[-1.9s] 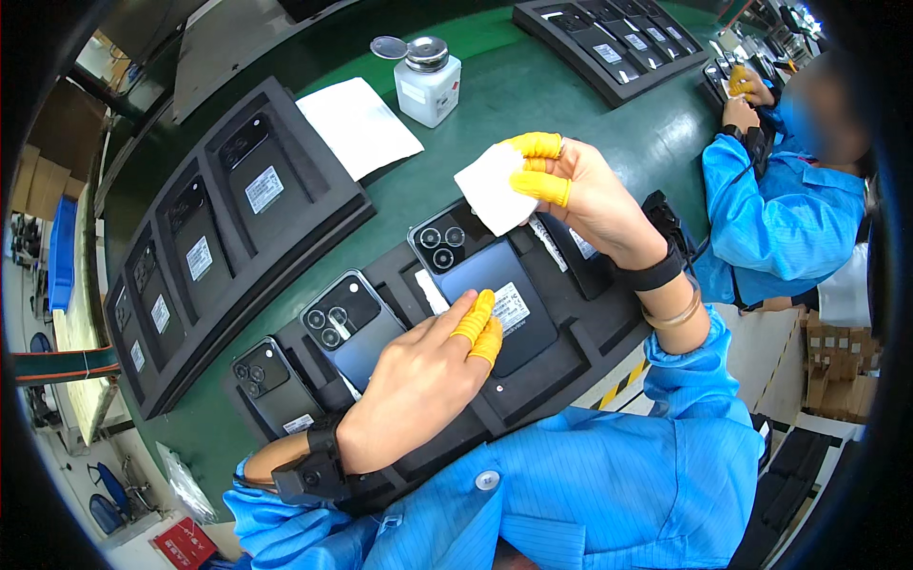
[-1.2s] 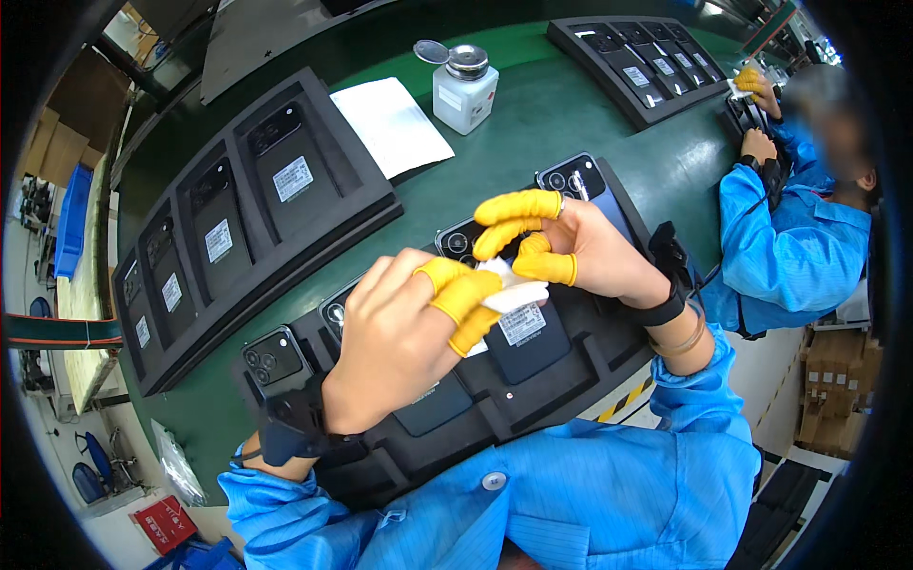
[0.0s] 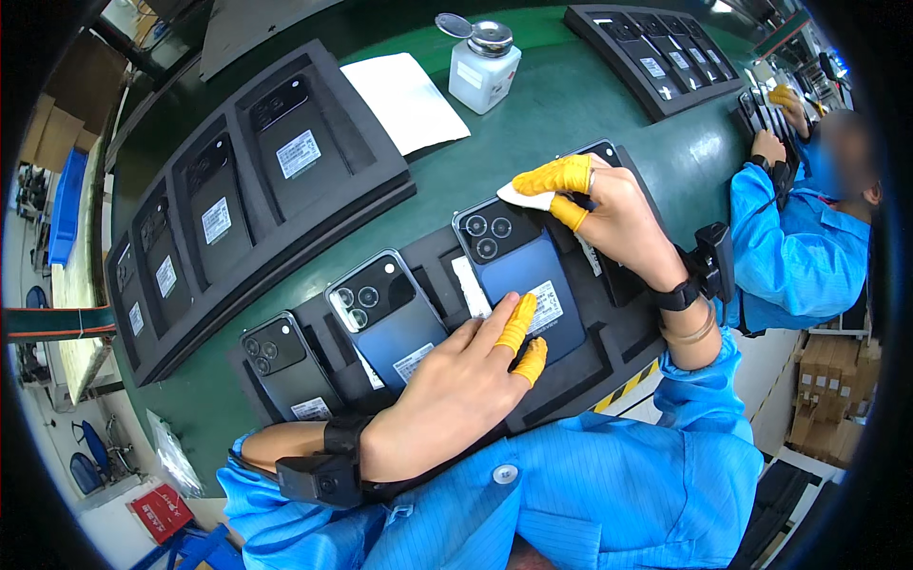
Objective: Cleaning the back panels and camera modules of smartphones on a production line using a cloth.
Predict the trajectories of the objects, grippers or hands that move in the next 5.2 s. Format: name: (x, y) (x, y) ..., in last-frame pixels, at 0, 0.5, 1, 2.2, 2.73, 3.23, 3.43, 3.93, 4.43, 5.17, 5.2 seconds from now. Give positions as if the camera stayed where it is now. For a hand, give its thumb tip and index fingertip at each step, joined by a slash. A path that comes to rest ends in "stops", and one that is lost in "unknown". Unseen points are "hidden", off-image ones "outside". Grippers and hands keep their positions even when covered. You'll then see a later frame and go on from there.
folded white cleaning cloth: (522, 197) (470, 210) (469, 251) (503, 236) (492, 238) (488, 228) (513, 250) (503, 228) (482, 241) (546, 182) (550, 176)
right hand: (542, 206)/(524, 183) (508, 236)/(478, 223) (512, 277)/(488, 269) (528, 263)/(515, 253) (525, 254)/(504, 252) (515, 249)/(498, 237) (534, 260)/(520, 252) (527, 250)/(516, 242) (509, 264)/(497, 252) (565, 184)/(550, 175) (570, 176)/(554, 166)

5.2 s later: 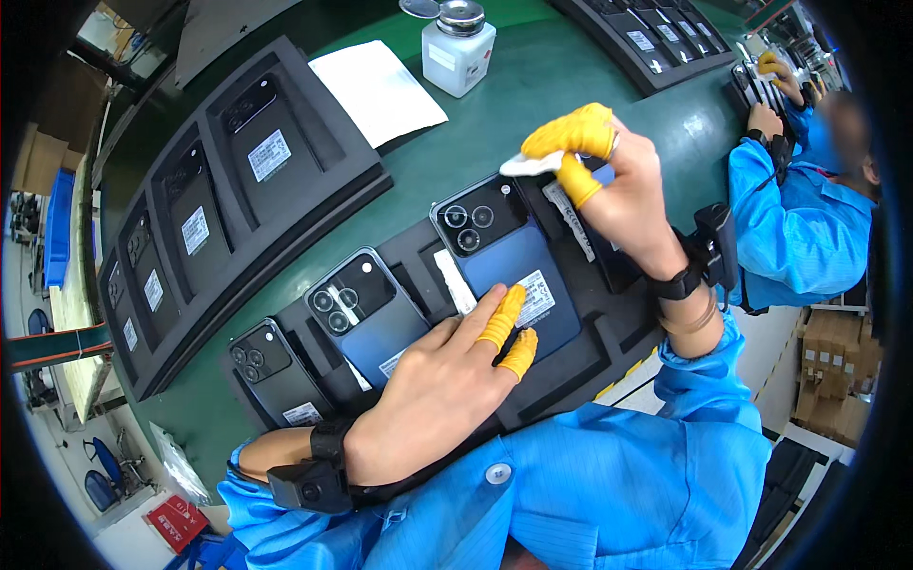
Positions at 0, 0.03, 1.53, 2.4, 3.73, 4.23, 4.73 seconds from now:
folded white cleaning cloth: (529, 165) (534, 158) (526, 175) (522, 161) (499, 183) (471, 197) (469, 194)
right hand: (550, 166)/(532, 157) (555, 157)/(537, 147) (551, 181)/(534, 175) (547, 162)/(524, 145) (519, 198)/(502, 191) (502, 224)/(486, 215) (500, 210)/(481, 205)

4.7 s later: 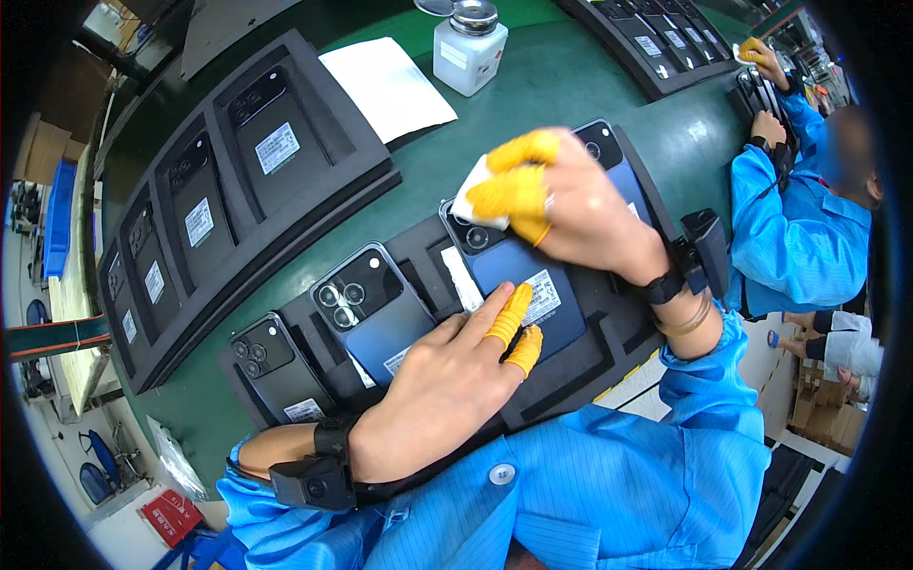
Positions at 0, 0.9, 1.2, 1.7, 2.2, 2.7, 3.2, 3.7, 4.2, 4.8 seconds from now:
folded white cleaning cloth: (475, 194) (519, 173) (469, 212) (465, 182) (519, 210) (491, 241) (521, 156) (553, 232) (325, 282) (360, 310)
left hand: (501, 374)/(523, 339) (493, 370)/(518, 335) (495, 365)/(519, 329) (512, 348)/(532, 307) (499, 370)/(523, 333) (502, 371)/(524, 333) (498, 375)/(522, 336) (503, 376)/(516, 337) (448, 420)/(443, 387) (453, 424)/(453, 388)
right hand: (505, 210)/(487, 204) (553, 184)/(537, 184) (520, 218)/(500, 220) (507, 216)/(505, 210) (553, 223)/(554, 225) (528, 257)/(517, 260) (550, 172)/(531, 169) (576, 225)/(551, 217) (367, 301)/(334, 292) (421, 339)/(383, 336)

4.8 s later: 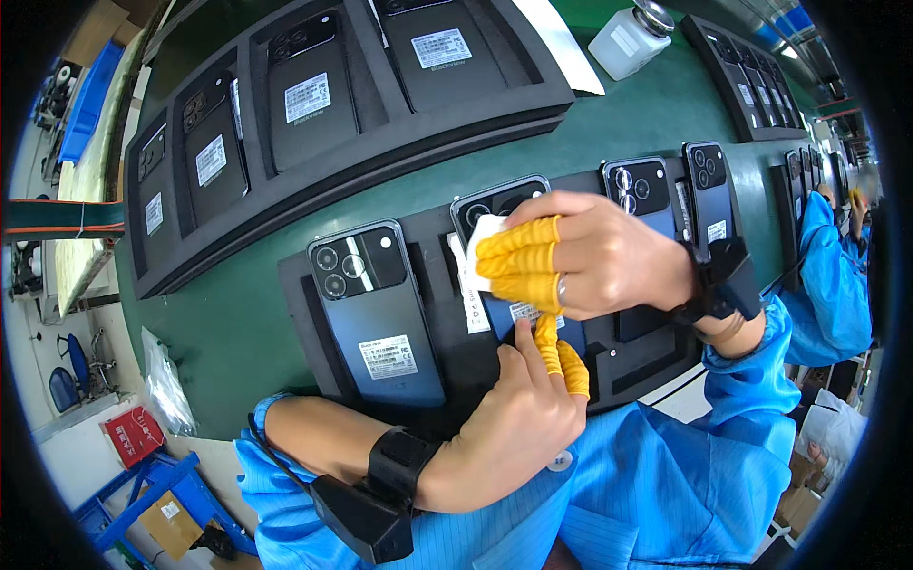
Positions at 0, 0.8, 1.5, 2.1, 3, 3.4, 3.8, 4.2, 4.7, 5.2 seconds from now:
folded white cleaning cloth: (484, 248) (493, 193) (501, 196) (473, 186) (505, 199) (501, 199) (511, 205) (493, 201) (483, 201) (480, 203)
left hand: (539, 390)/(549, 352) (520, 392)/(517, 377) (526, 396)/(521, 377) (525, 394)/(527, 367) (528, 398)/(528, 375) stops
right hand: (541, 293)/(506, 280) (519, 205)/(503, 192) (529, 209)/(507, 186) (502, 201)/(477, 187) (531, 223)/(524, 208) (528, 229)/(520, 215) (534, 223)/(521, 208) (522, 229)/(507, 218) (519, 240)/(505, 230) (513, 231)/(501, 224)

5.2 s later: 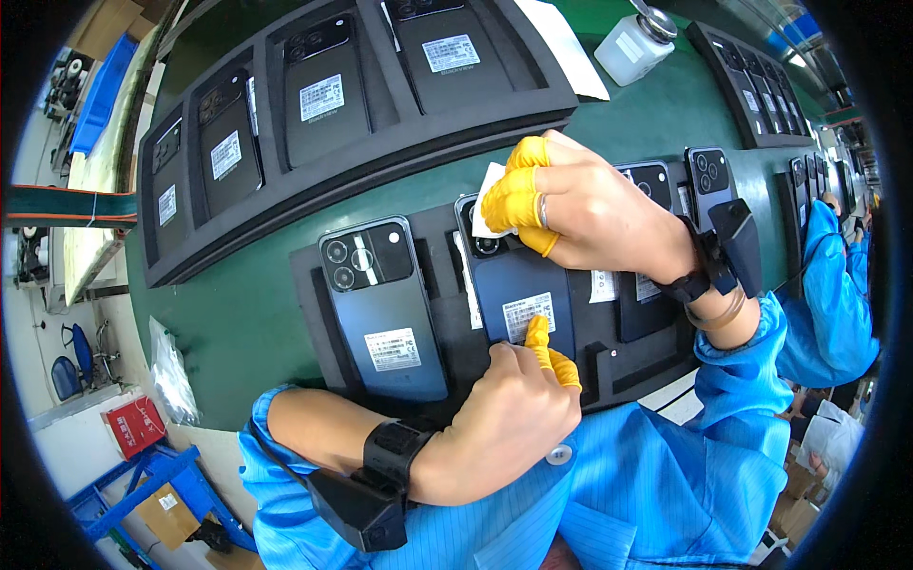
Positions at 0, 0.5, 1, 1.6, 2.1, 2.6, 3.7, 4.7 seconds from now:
folded white cleaning cloth: (486, 202) (499, 195) (474, 232) (476, 220) (486, 224) (479, 197) (516, 232) (554, 249)
left hand: (530, 393)/(530, 372) (528, 395)/(527, 372) (529, 393)/(529, 373) (530, 390)/(528, 373) (530, 391)/(528, 376) (531, 389)/(528, 373) (538, 389)/(524, 392) (528, 393)/(523, 372)
right hand: (517, 230)/(506, 223) (521, 217)/(512, 209) (515, 276)/(496, 264) (516, 260)/(501, 248) (525, 264)/(519, 256) (519, 231)/(497, 216) (551, 293)/(531, 269) (578, 281)/(570, 272)

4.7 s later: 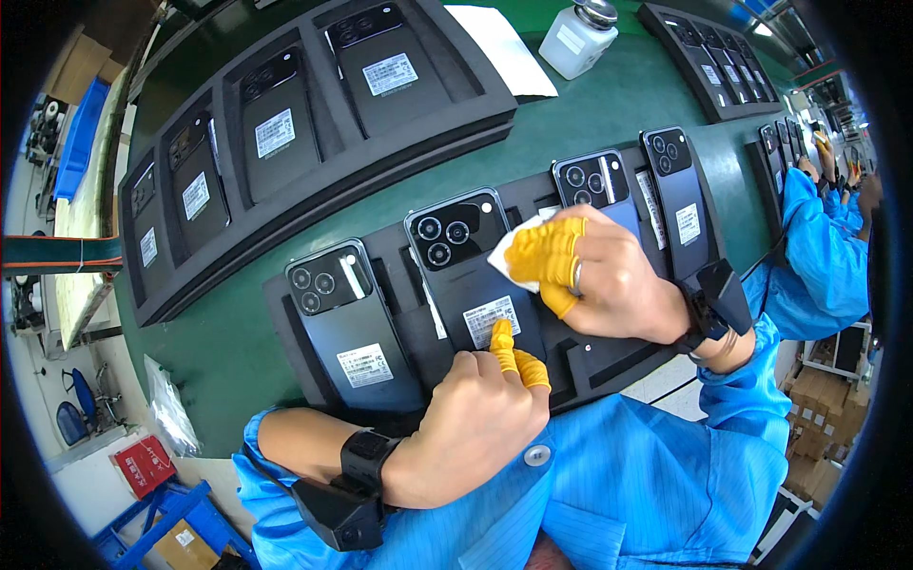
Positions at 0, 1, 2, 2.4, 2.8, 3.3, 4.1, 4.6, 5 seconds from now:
folded white cleaning cloth: (512, 252) (510, 237) (469, 212) (447, 212) (441, 220) (461, 205) (515, 258) (467, 221) (491, 268)
left hand: (506, 397)/(499, 376) (502, 399)/(502, 378) (517, 384)/(493, 376) (515, 377)/(490, 373) (516, 383)/(493, 374) (516, 373)/(487, 369) (506, 389)/(504, 367) (508, 392)/(506, 368) (510, 394)/(504, 376)
right hand: (542, 281)/(530, 273) (541, 252)/(530, 245) (495, 224)/(472, 202) (478, 244)/(447, 218) (479, 244)/(445, 220) (498, 241)/(510, 237) (538, 258)/(512, 246) (495, 242)/(477, 228) (511, 263)/(495, 259)

